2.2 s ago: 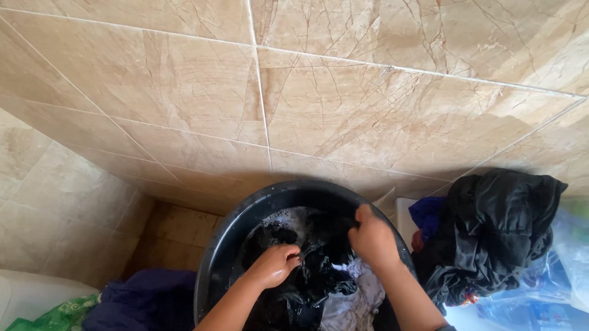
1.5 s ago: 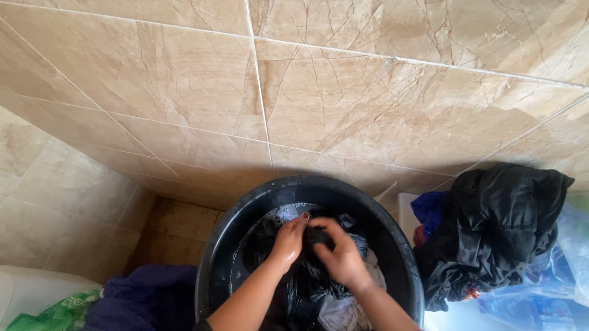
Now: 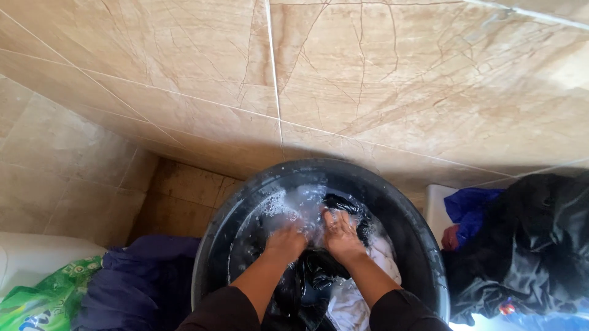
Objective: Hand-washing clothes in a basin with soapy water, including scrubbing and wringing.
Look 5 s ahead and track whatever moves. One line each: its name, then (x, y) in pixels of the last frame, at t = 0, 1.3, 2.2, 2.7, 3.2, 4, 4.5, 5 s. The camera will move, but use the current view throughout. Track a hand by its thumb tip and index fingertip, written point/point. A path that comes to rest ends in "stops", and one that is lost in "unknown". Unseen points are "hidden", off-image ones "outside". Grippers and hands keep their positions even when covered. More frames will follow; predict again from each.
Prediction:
wet black garment: (315, 257) (314, 275) (312, 257) (331, 261) (316, 265) (325, 271) (330, 267) (320, 270)
left hand: (300, 244)/(299, 242) (317, 224)/(321, 235) (300, 219)/(288, 207) (302, 241)/(309, 249) (285, 224)/(314, 224) (320, 220)/(321, 219) (330, 248)/(335, 260) (311, 227)/(301, 219)
right hand: (325, 234)/(325, 211) (312, 248)/(316, 256) (316, 311)/(328, 280) (368, 231)/(359, 228) (358, 251)/(343, 255) (333, 239)/(338, 253) (335, 245)/(342, 231) (324, 246)/(320, 265)

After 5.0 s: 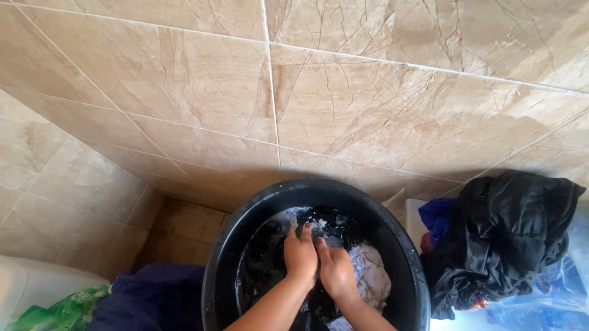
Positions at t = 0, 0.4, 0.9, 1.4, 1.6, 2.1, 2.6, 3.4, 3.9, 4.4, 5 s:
wet black garment: (316, 262) (327, 256) (329, 262) (313, 259) (323, 262) (316, 247) (330, 259) (317, 259) (313, 284) (308, 252) (306, 275)
left hand: (306, 225)/(298, 221) (321, 250)/(317, 265) (322, 233)/(329, 249) (312, 233)/(307, 232) (318, 222)/(318, 226) (296, 195)/(312, 203) (324, 237)/(315, 235) (322, 284)/(307, 237) (297, 268)/(294, 268) (301, 263)/(279, 222) (297, 281)/(300, 262)
right hand: (318, 241)/(315, 259) (327, 244)/(330, 237) (334, 230)/(326, 242) (321, 242)/(314, 250) (329, 221)/(319, 239) (306, 245)/(316, 224) (337, 229)/(344, 229) (318, 271)/(319, 240) (324, 262)/(327, 260) (328, 254)/(327, 240) (320, 281)/(309, 264)

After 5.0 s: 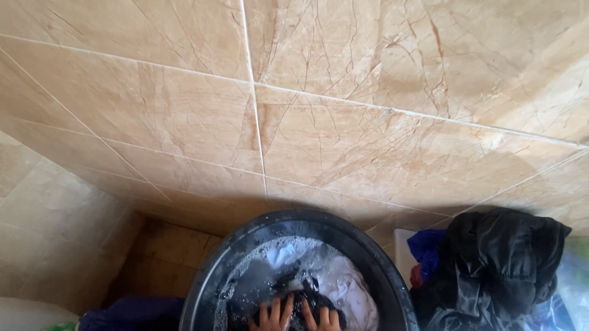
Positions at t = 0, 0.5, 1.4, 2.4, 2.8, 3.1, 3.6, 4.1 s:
wet black garment: (299, 308) (305, 318) (324, 286) (311, 297) (309, 295) (314, 306) (304, 299) (308, 309)
left hand: (289, 315)/(293, 294) (282, 313)/(282, 301) (315, 296)/(318, 246) (293, 293)/(307, 264) (294, 303)/(294, 252) (298, 307)/(295, 283) (293, 329)/(303, 274) (292, 309)/(282, 290)
right hand: (314, 314)/(303, 295) (317, 323)/(319, 290) (348, 283)/(352, 274) (329, 300)/(327, 274) (322, 302)/(328, 254) (336, 293)/(337, 274) (305, 330)/(311, 277) (317, 306)/(325, 271)

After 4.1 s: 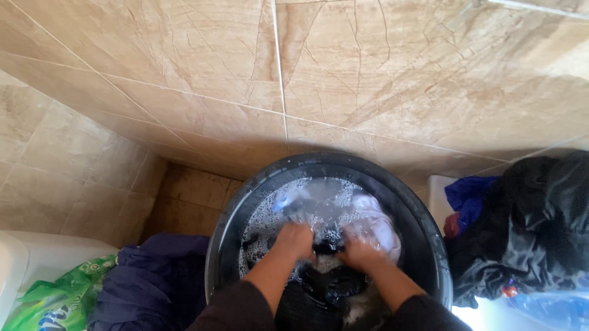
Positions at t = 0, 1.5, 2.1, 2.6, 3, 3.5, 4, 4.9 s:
wet black garment: (327, 262) (325, 247) (325, 255) (320, 260) (320, 271) (328, 280) (324, 265) (323, 273)
left hand: (311, 262)/(300, 245) (320, 285)/(328, 230) (313, 263)/(315, 220) (291, 279)/(294, 252) (310, 289)/(324, 280) (302, 288)/(327, 256) (300, 300)/(313, 270) (296, 299)/(305, 248)
right hand: (336, 259)/(343, 227) (328, 269)/(336, 233) (328, 239)/(336, 216) (348, 291)/(354, 267) (318, 330)/(309, 312) (357, 289)/(353, 270) (341, 296)/(328, 265) (351, 299)/(347, 258)

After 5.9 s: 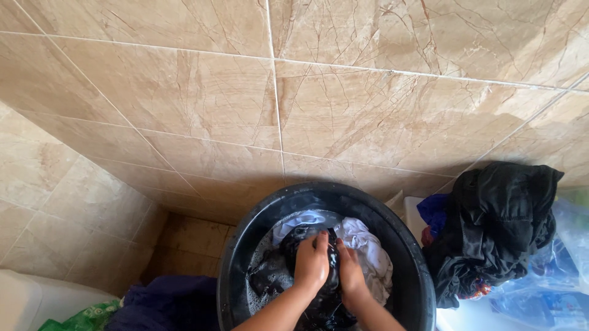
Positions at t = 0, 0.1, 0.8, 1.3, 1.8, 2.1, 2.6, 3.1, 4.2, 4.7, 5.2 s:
wet black garment: (328, 268) (331, 271) (316, 268) (323, 266) (343, 277) (334, 271) (337, 275) (323, 270) (319, 274) (319, 255) (324, 262)
left hand: (324, 232)/(329, 248) (341, 249)/(338, 269) (304, 237)/(304, 248) (315, 232)/(336, 250) (341, 253)/(333, 273) (326, 221)/(328, 226) (354, 243)/(352, 257) (310, 256)/(309, 234) (300, 290)/(299, 261) (310, 293)/(303, 259) (323, 253)/(329, 256)
right hand: (344, 241)/(340, 245) (336, 242)/(321, 254) (320, 251)/(324, 277) (334, 246)/(329, 248) (347, 244)/(335, 251) (349, 225)/(338, 235) (351, 219)/(340, 235) (340, 252)/(336, 248) (336, 268)/(334, 253) (328, 227)/(324, 218) (337, 251)/(342, 237)

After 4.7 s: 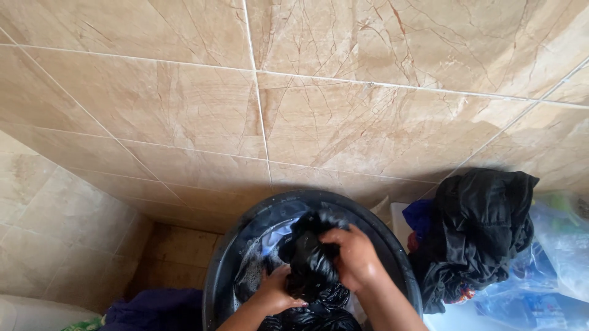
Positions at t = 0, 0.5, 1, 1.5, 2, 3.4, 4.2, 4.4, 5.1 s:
wet black garment: (313, 265) (318, 272) (314, 271) (320, 274) (333, 251) (311, 252) (336, 240) (335, 228) (359, 219)
left hand: (304, 304)/(297, 269) (316, 264)/(323, 266) (317, 236)/(314, 255) (310, 223)/(330, 245) (355, 263)/(354, 238) (325, 245)/(325, 235) (352, 253)/(336, 227) (343, 286)/(343, 222) (350, 285)/(348, 277)
right hand: (322, 237)/(317, 229) (330, 261)/(336, 246) (313, 304)/(318, 283) (331, 295)/(327, 277) (339, 238)/(349, 231) (322, 265)/(323, 227) (309, 273)/(311, 256) (322, 268)/(334, 231) (329, 245)/(335, 249)

